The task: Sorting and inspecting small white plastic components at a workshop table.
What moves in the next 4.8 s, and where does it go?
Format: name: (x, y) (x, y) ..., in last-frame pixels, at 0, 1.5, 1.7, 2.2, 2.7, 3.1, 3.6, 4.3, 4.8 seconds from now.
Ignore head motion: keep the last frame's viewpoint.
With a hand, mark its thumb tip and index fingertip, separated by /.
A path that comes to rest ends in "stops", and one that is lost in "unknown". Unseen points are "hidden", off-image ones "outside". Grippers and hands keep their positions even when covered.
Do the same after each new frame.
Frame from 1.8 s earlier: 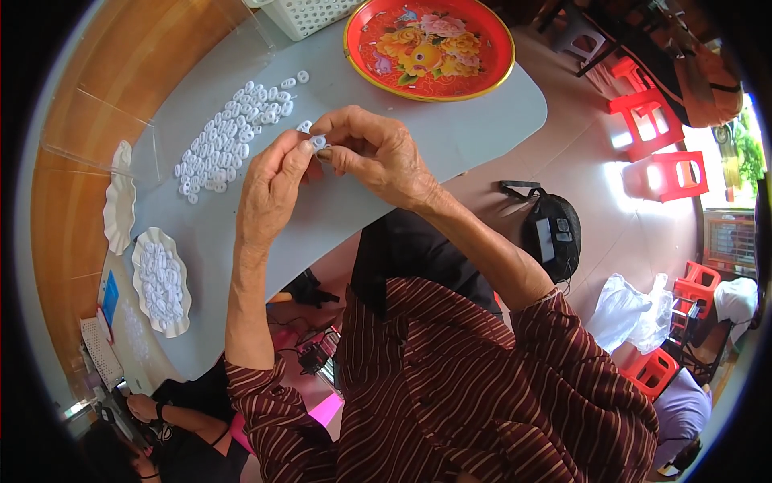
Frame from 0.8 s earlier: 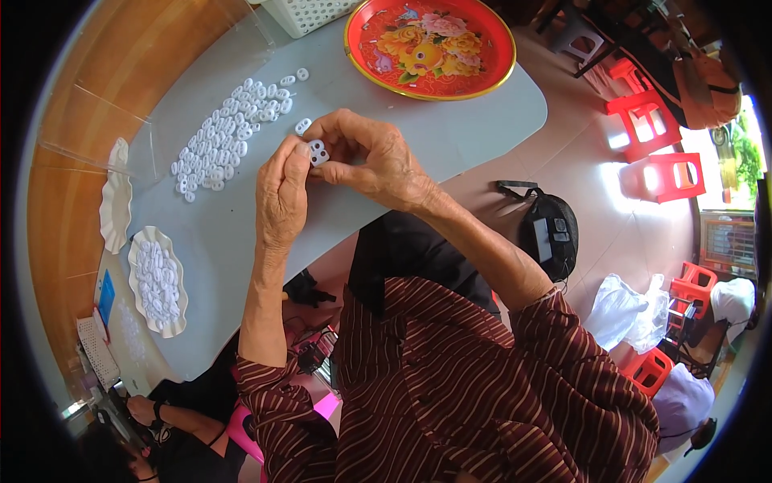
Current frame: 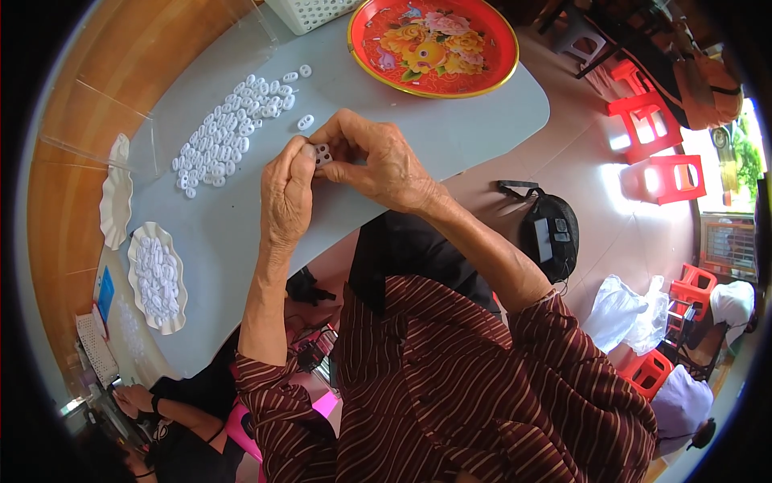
left hand: (307, 144)/(309, 160) (227, 146)/(259, 159) (224, 151)/(256, 161) (253, 149)/(278, 163) (256, 148)/(280, 167) (265, 145)/(288, 166) (267, 144)/(290, 167) (303, 132)/(303, 127) (236, 141)/(240, 136)
right hand: (318, 173)/(319, 141) outside (304, 76)/(300, 74) (325, 136)/(325, 133) (383, 62)/(380, 65) (387, 55)/(384, 59) (386, 60)/(381, 56) (356, 139)/(351, 134) (358, 142)/(339, 133)

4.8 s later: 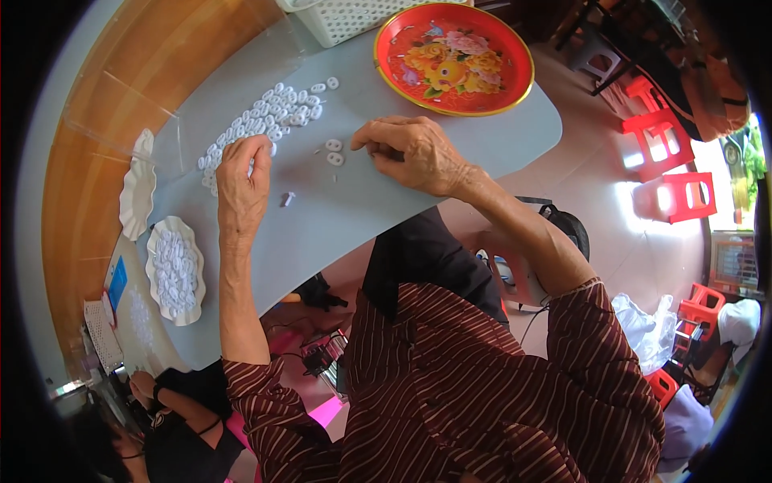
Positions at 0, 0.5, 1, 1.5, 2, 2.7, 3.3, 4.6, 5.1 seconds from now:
white oval plastic base piece: hidden hidden hidden hidden (346, 138) (364, 147) stops
left hand: (265, 145)/(268, 141) (260, 130)/(266, 118) (290, 136)/(296, 124) (311, 136)/(308, 127) (334, 135)/(341, 139) (356, 146)/(364, 144) (355, 147)/(361, 147) (360, 149)/(364, 148) (361, 150)/(363, 147)
right hand: (381, 154)/(363, 145) (385, 157)/(366, 144) (384, 159)/(364, 145) (384, 159)/(363, 144) (380, 135)/(371, 121) (377, 137)/(365, 121) (375, 141)/(367, 122) (374, 143)/(371, 141) (366, 141)/(374, 141)

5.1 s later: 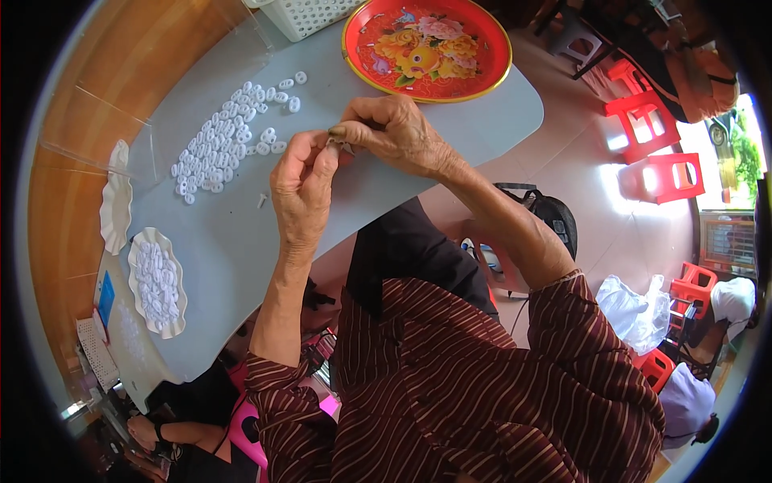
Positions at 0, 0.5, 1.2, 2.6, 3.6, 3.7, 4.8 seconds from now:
white oval two-hole plastic piece: hidden hidden hidden hidden (310, 116) (313, 117) (330, 120)
left hand: (331, 146)/(333, 142) (334, 144)/(336, 141) (252, 130)/(255, 121) (253, 137)/(256, 131) (300, 115)/(312, 111) (301, 116)/(313, 111) (319, 117)/(323, 120)
right hand: (335, 135)/(345, 134) (340, 134)/(348, 135) (347, 133)/(352, 132) (347, 140)/(349, 133) (345, 135)/(343, 123) (345, 135)/(342, 120) (346, 133)/(336, 111)

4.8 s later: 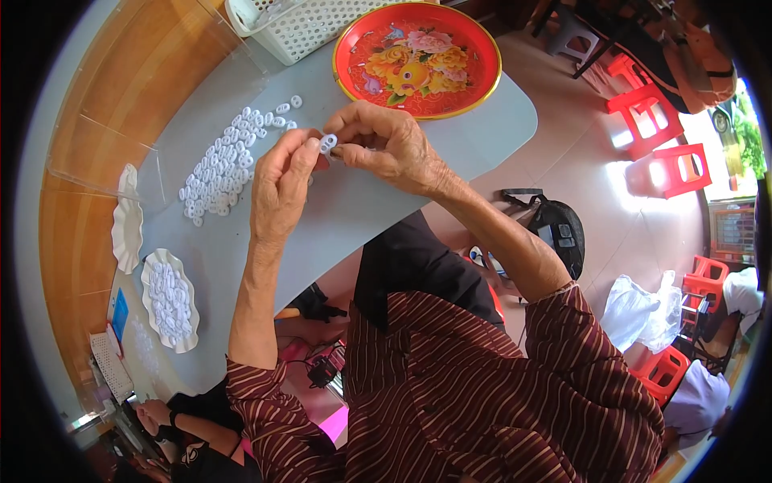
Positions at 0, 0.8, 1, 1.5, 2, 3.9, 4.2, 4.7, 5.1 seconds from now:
white oval two-hole plastic piece: (327, 142) (329, 149) (326, 151) (326, 151) (300, 141) (317, 147) (321, 152) stops
left hand: (315, 141)/(321, 142) (319, 148)/(324, 149) (315, 149)/(318, 151) (314, 149)/(319, 154) (290, 146)/(301, 142) (301, 145)/(318, 154) (309, 147)/(315, 159) stops
right hand: (343, 154)/(332, 133) (337, 161)/(332, 139) (334, 167)/(328, 141) (336, 170)/(326, 143) (343, 158)/(334, 148) (336, 163)/(335, 136) (337, 167)/(335, 137) (337, 163)/(338, 139) (334, 158)/(337, 140)

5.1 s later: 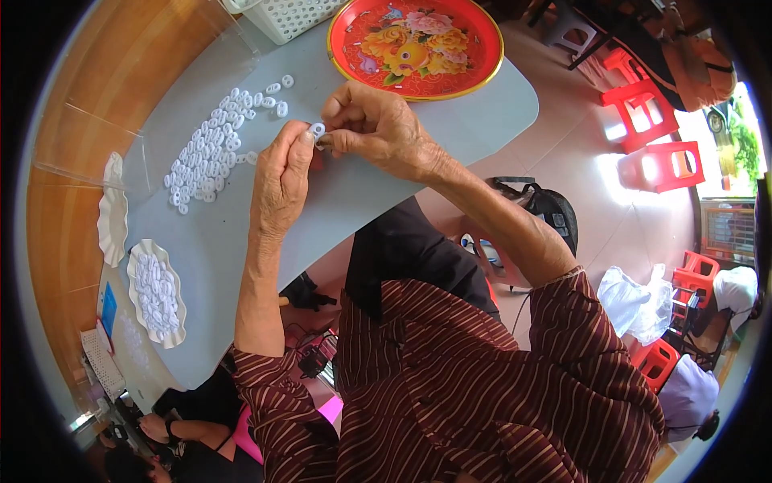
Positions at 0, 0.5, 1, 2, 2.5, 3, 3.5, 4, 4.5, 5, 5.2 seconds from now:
white oval plastic base piece: (322, 142) (321, 144) (317, 141) (328, 147) (323, 155) (321, 156) (301, 122) hidden hidden hidden hidden
white oval two-hole plastic piece: (316, 130) (316, 132) (311, 131) (323, 140) (321, 149) (316, 151) (298, 115) hidden hidden hidden hidden
left hand: (306, 132)/(312, 138) (305, 131)/(308, 138) (300, 132)/(305, 138) (311, 136)/(309, 150) (307, 145)/(310, 155) (305, 147)/(313, 152) (280, 118)/(290, 136) outside/(260, 6) (260, 175)/(288, 203) (248, 167)/(276, 189) (243, 171)/(272, 192)
right hand: (327, 139)/(330, 120) (331, 139)/(332, 119) (328, 150)/(324, 119) (325, 160)/(324, 134) (327, 165)/(326, 143) (324, 167)/(323, 142) (330, 138)/(331, 125) (329, 149)/(327, 132) (361, 137)/(351, 130) (362, 121)/(359, 118) (362, 120)/(359, 119)

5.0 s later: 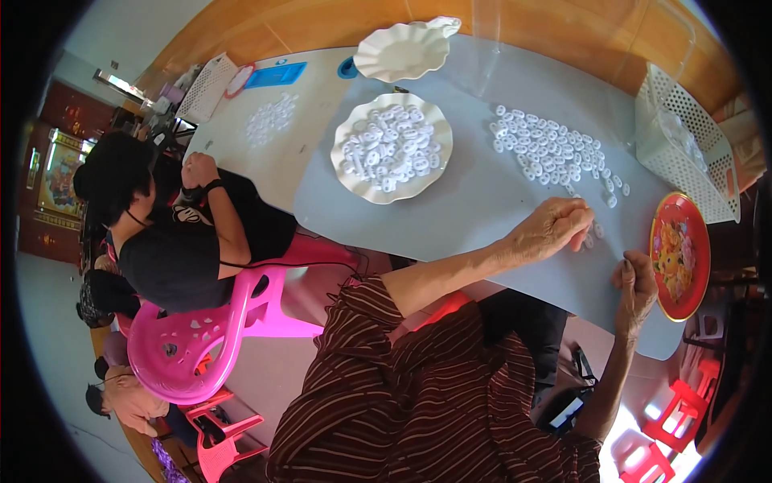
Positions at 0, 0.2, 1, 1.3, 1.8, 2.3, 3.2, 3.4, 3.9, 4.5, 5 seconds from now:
white oval two-hole plastic piece: hidden hidden hidden hidden hidden hidden hidden hidden (596, 193) (580, 199) (572, 202)
left hand: (590, 213)/(580, 239) (585, 210)/(575, 235) (581, 174)/(573, 199) (573, 165)/(566, 187) (568, 157)/(563, 179) (570, 159)/(564, 183) (571, 163)/(565, 184) (576, 167)/(567, 183) (578, 182)/(575, 190) (580, 195)/(576, 201) (573, 200)/(572, 207)
right hand: (628, 262)/(626, 257) (629, 262)/(627, 257) (609, 251)/(610, 244) (626, 188)/(623, 182) (602, 178)/(600, 174) (590, 183)/(588, 182) (585, 183)/(585, 181) (585, 188)/(588, 184) (594, 197)/(592, 191) (590, 208)/(586, 204) (623, 197)/(619, 194)

